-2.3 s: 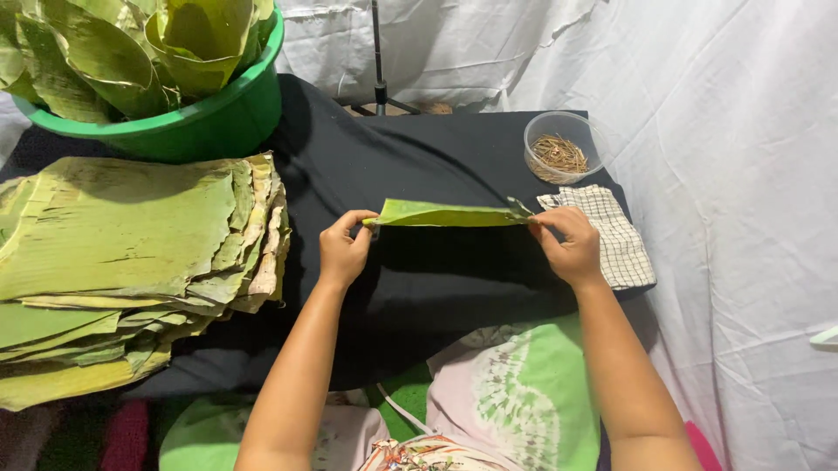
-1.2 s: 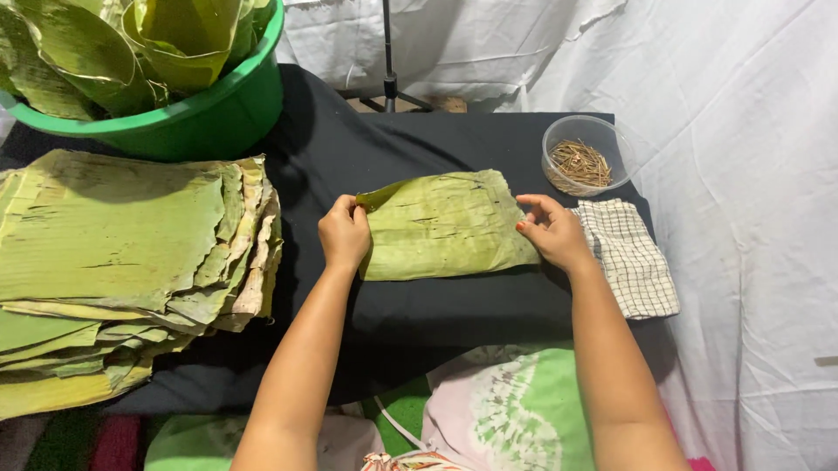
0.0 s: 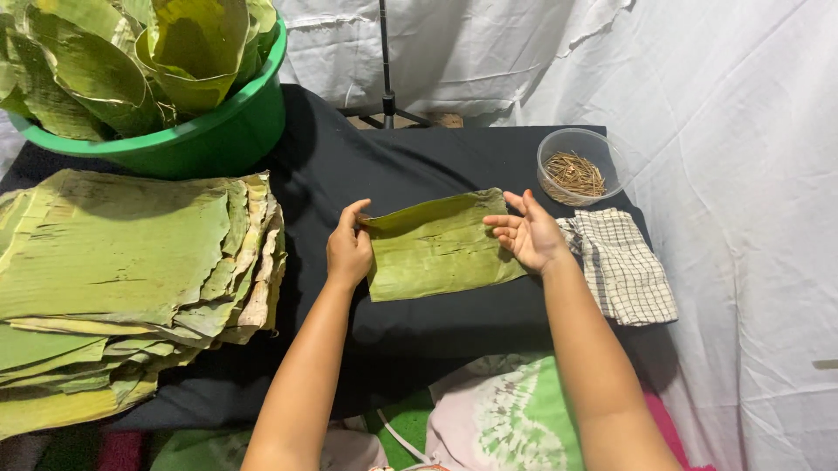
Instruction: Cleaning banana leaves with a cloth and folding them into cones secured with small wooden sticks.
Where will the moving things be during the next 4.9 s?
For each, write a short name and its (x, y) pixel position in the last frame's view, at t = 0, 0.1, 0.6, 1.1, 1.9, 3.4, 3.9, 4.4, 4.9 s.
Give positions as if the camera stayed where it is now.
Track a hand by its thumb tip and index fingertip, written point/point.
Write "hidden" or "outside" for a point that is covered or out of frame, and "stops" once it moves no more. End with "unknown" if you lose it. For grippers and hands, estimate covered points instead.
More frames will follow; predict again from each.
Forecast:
green banana leaf piece: (440, 246) (441, 249) (437, 262) (464, 235) (480, 236) (469, 243) (462, 245) (471, 239) (472, 244)
left hand: (361, 234)/(369, 201) (363, 233)/(371, 200) (381, 259)/(382, 244) (406, 228)/(397, 179) (452, 260)/(462, 214) (478, 205)/(467, 217) (480, 214)/(473, 207) (469, 274)/(469, 213) (468, 275)/(473, 224)
right hand: (530, 189)/(506, 194) (522, 192)/(500, 198) (487, 231)/(479, 228) (472, 276)/(478, 252) (493, 258)/(501, 269) (490, 252)/(510, 275) (481, 256)/(502, 274) (489, 246)/(495, 261) (492, 245)/(500, 260)

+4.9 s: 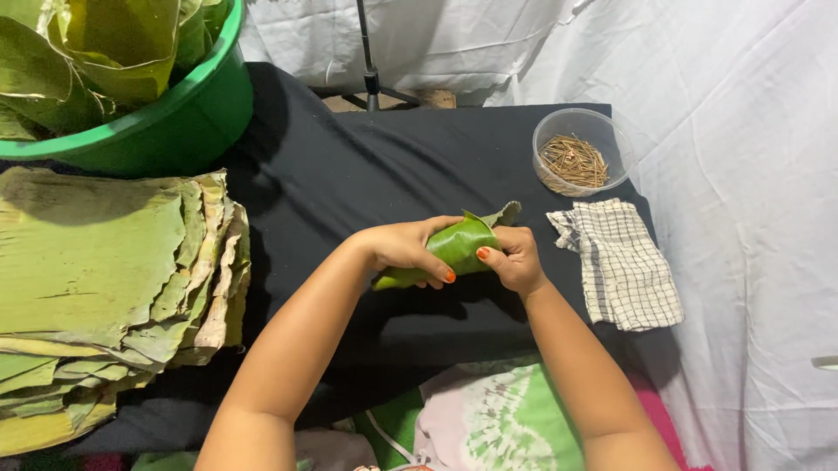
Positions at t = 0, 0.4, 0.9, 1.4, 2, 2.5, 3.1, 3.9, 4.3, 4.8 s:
green banana leaf piece: (456, 246) (452, 246) (455, 242) (455, 242) (431, 190) (423, 189) (418, 188) (422, 181) (430, 170) (424, 177)
left hand: (449, 282)/(459, 221) (442, 234)/(456, 231) (435, 225)/(455, 216) (444, 269)/(455, 256) (449, 229)/(440, 202) (455, 216)/(427, 193) (448, 210)/(417, 189) (458, 220)/(427, 191) (426, 209)/(424, 233) (455, 225)/(453, 217)
right hand: (478, 248)/(487, 262) (480, 247)/(489, 254) (483, 246)/(485, 248) (480, 247)/(482, 251) (493, 220)/(497, 197) (460, 244)/(463, 209) (450, 250)/(458, 233) (454, 238)/(469, 234) (467, 222)/(482, 223) (457, 231)/(471, 230)

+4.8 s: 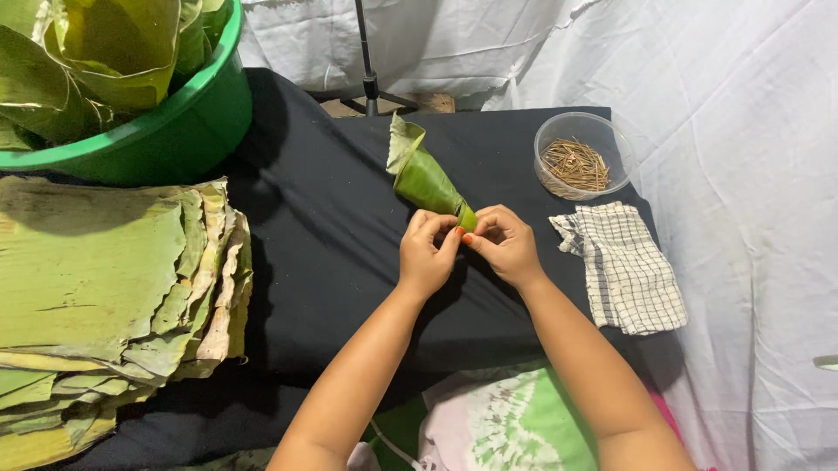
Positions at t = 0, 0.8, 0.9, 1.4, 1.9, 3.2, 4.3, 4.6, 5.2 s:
green banana leaf piece: (428, 182) (424, 187) (429, 186) (488, 160) (494, 163) (480, 158) (448, 155) stops
left hand: (459, 230)/(458, 222) (454, 229)/(458, 229) (457, 229)/(460, 229) (515, 192)/(517, 194) (520, 198)/(521, 197) (508, 191)/(511, 190) (488, 180)/(489, 180) stops
right hand: (461, 236)/(475, 235) (473, 239)/(471, 220) (476, 238)/(473, 218) (578, 200)/(590, 163) (574, 174)/(568, 176) (557, 159)/(548, 139) (500, 193)/(499, 189) (505, 191)/(502, 189) (505, 187)/(508, 190)

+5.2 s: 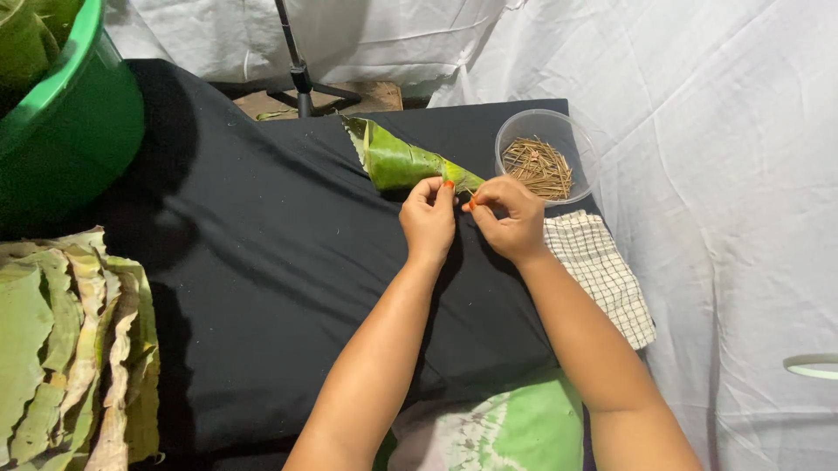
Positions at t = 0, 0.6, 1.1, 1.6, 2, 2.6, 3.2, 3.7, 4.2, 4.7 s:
green banana leaf piece: (403, 161) (404, 161) (403, 160) (405, 160) (403, 159) (397, 165) (396, 165) (397, 160) (424, 129) (455, 119)
left hand: (450, 185)/(454, 186) (450, 186)/(454, 184) (451, 186)/(455, 184) (447, 183)/(452, 181) (449, 183)/(453, 182) (444, 178)/(450, 188) (448, 181)/(451, 189) (442, 179)/(447, 186) (460, 181)/(451, 183) (491, 192)/(474, 174)
right hand: (471, 199)/(475, 204) (471, 197)/(472, 205) (469, 196)/(470, 206) (465, 206)/(463, 196) (468, 203)/(462, 198) (462, 193)/(461, 193) (465, 191)/(461, 189) (465, 196)/(475, 192) (473, 187)/(465, 177) (481, 188)/(479, 182)

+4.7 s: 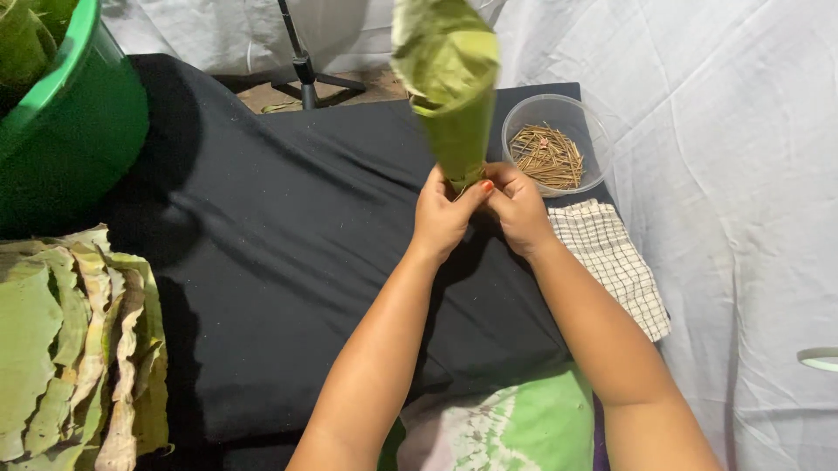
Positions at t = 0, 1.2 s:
green banana leaf piece: (454, 111) (515, 149)
left hand: (491, 186)/(474, 168) (480, 198)/(474, 178)
right hand: (482, 181)/(480, 175) (563, 153)/(575, 128)

